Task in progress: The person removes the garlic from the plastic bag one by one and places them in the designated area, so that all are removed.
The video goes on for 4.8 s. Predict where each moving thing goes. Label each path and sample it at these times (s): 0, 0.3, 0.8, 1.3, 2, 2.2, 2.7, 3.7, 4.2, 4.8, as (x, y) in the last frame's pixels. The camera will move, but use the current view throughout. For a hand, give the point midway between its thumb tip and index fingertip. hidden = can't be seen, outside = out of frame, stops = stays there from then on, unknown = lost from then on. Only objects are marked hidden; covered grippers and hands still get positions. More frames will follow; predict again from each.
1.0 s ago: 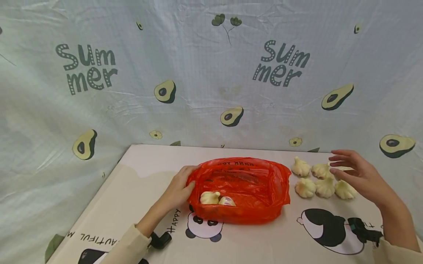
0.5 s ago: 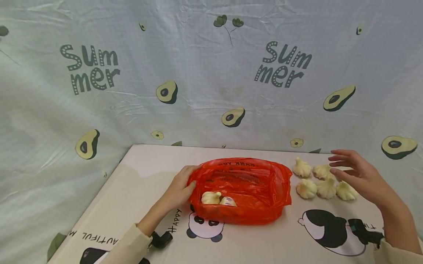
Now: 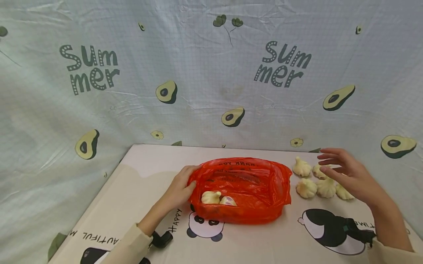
purple-streaked garlic bulb: (228, 202) (228, 202) (228, 202) (228, 202) (228, 202) (228, 202) (228, 202) (228, 202) (226, 201) (227, 191)
right hand: (318, 161) (309, 162) (298, 164) (285, 168) (268, 175) (262, 177) (242, 180) (223, 196) (221, 201) (224, 193)

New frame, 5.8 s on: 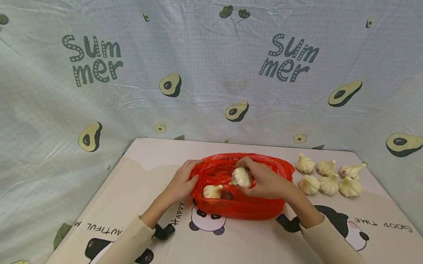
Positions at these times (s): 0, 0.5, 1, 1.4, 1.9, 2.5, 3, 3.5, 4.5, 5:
purple-streaked garlic bulb: (241, 177) (249, 174) (261, 170) (271, 168) (289, 164) (313, 162) (329, 167) (329, 182) (320, 207) (318, 208)
right hand: (236, 179) (245, 175) (255, 172) (266, 168) (280, 165) (307, 162) (321, 168) (322, 181) (312, 205) (310, 206)

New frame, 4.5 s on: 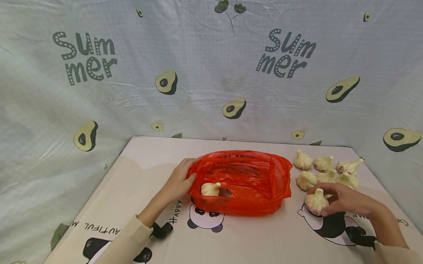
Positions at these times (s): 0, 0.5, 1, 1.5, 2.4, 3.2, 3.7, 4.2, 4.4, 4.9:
right hand: (310, 201) (308, 202) (312, 198) (319, 191) (307, 171) (268, 157) (245, 157) (222, 169) (219, 171) (212, 184)

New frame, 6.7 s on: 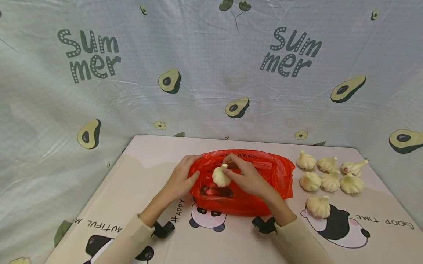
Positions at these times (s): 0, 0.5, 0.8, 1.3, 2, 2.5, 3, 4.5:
cream-white garlic bulb: (221, 176) (225, 172) (227, 171) (236, 167) (264, 160) (292, 159) (322, 162) (346, 202)
right hand: (219, 169) (221, 165) (223, 165) (232, 159) (261, 153) (289, 152) (321, 155) (342, 193)

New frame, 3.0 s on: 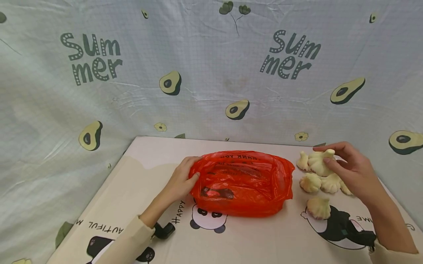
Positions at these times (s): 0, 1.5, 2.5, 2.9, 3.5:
cream-white garlic bulb: (321, 164) (345, 203) (344, 203) (342, 200) (342, 200)
right hand: (320, 156) (342, 195) (339, 193) (339, 188) unknown

